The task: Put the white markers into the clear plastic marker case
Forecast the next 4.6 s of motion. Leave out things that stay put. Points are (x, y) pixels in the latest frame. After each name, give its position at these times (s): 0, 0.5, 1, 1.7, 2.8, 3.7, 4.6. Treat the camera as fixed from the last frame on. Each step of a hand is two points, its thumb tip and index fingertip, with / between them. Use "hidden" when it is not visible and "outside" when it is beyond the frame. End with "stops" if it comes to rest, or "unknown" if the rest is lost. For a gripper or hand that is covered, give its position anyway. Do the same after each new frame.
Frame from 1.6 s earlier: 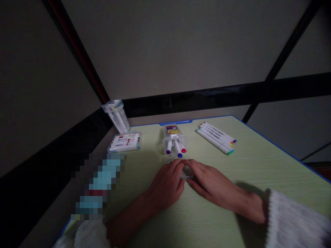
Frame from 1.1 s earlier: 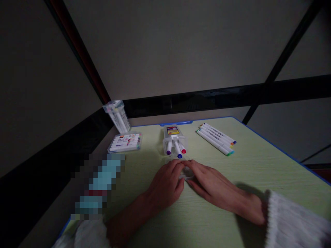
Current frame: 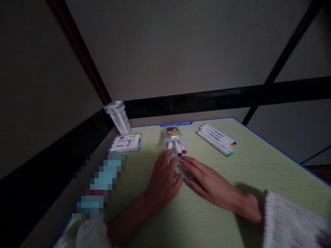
white marker with green ends: (212, 143) (212, 143) (212, 143) (212, 143) (206, 142) (204, 144) (204, 136)
left hand: (178, 173)/(180, 161) (180, 174)/(183, 162) (181, 176)/(183, 155) (178, 176)/(185, 163) (185, 190)/(193, 196) (182, 186)/(188, 193) (180, 181)/(188, 186)
right hand: (188, 180)/(178, 162) (188, 180)/(177, 163) (188, 179)/(178, 165) (209, 154)/(202, 149) (217, 150)/(219, 148) (212, 152)/(214, 151) (209, 141)/(210, 143)

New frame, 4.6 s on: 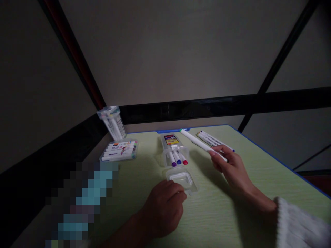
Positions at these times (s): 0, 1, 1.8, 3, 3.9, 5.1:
white marker with green ends: (203, 145) (200, 173) (192, 180) (197, 178) (196, 200) (188, 191)
left hand: (179, 198)/(188, 204) (180, 194)/(183, 185) (183, 196)/(181, 190) (182, 191)/(183, 185) unknown
right hand: (209, 151)/(210, 153) (211, 152)/(210, 163) (206, 155)/(205, 168) (217, 151)/(202, 167) (237, 217)/(201, 202) (219, 226)/(195, 200)

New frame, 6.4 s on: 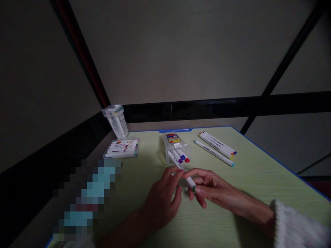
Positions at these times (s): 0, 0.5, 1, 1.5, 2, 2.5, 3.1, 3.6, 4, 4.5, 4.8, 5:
white marker with green ends: (182, 171) (181, 170) (180, 169) (177, 168) (174, 165) (173, 163) stops
left hand: (178, 187)/(186, 173) (178, 188)/(187, 175) (180, 189)/(190, 180) (176, 185)/(185, 176) (173, 182)/(181, 172) (173, 182)/(180, 168) (174, 183)/(180, 167) (174, 184)/(180, 167) stops
right hand: (195, 190)/(183, 179) (193, 187)/(183, 172) (190, 188)/(196, 187) (191, 188)/(190, 184) (189, 185)/(183, 179) (190, 184)/(180, 176) (190, 184)/(181, 175) (190, 185)/(182, 178) (189, 189)/(185, 186) (189, 191)/(184, 186) (188, 193)/(186, 190) (189, 194)/(186, 190)

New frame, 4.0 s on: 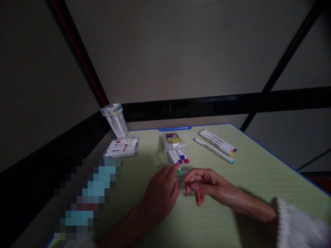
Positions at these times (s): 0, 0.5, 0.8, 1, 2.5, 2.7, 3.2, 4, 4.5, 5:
left hand: (175, 183)/(181, 165) (175, 182)/(182, 166) (175, 182)/(183, 165) (176, 182)/(183, 166) (176, 182)/(184, 165) (176, 182)/(183, 165) (175, 182)/(183, 166) (176, 182)/(185, 170) stops
right hand: (189, 187)/(185, 184) (190, 189)/(185, 184) (189, 191)/(187, 188) (189, 192)/(187, 188) (189, 186)/(188, 188) (192, 178)/(193, 183) (188, 203)/(179, 197) (188, 198)/(177, 189) stops

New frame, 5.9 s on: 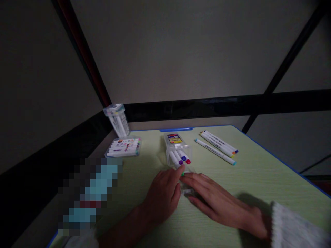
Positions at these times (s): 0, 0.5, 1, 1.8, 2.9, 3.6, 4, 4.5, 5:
white marker with green ends: (175, 162) (174, 160) (173, 159) (173, 159) stops
left hand: (177, 184)/(186, 166) (176, 183)/(184, 169) (174, 183)/(182, 164) (173, 183)/(180, 165) (174, 183)/(181, 166) (174, 183)/(182, 166) (174, 184)/(182, 170) (174, 184)/(183, 176) (174, 184)/(183, 179)
right hand: (191, 199)/(178, 182) (191, 199)/(177, 184) (190, 201)/(176, 188) stops

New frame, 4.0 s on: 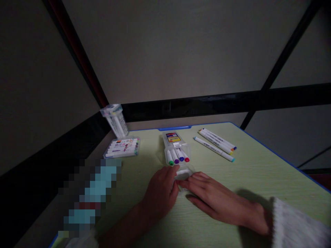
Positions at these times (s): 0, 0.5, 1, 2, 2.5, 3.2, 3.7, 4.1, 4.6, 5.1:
left hand: (173, 182)/(181, 169) (173, 183)/(182, 174) (173, 182)/(182, 177) (173, 183)/(181, 183) (173, 184)/(182, 185) (173, 184)/(181, 186) (172, 184)/(182, 187) (173, 183)/(181, 187) (174, 183)/(182, 187) (179, 186)/(186, 186)
right hand: (189, 198)/(174, 186) (190, 199)/(175, 186) (189, 199)/(175, 186) (189, 199)/(175, 187) (189, 199)/(175, 188) (190, 200)/(176, 188) (190, 199)/(175, 187) (189, 199)/(174, 187) (189, 198)/(175, 188) (190, 198)/(183, 196)

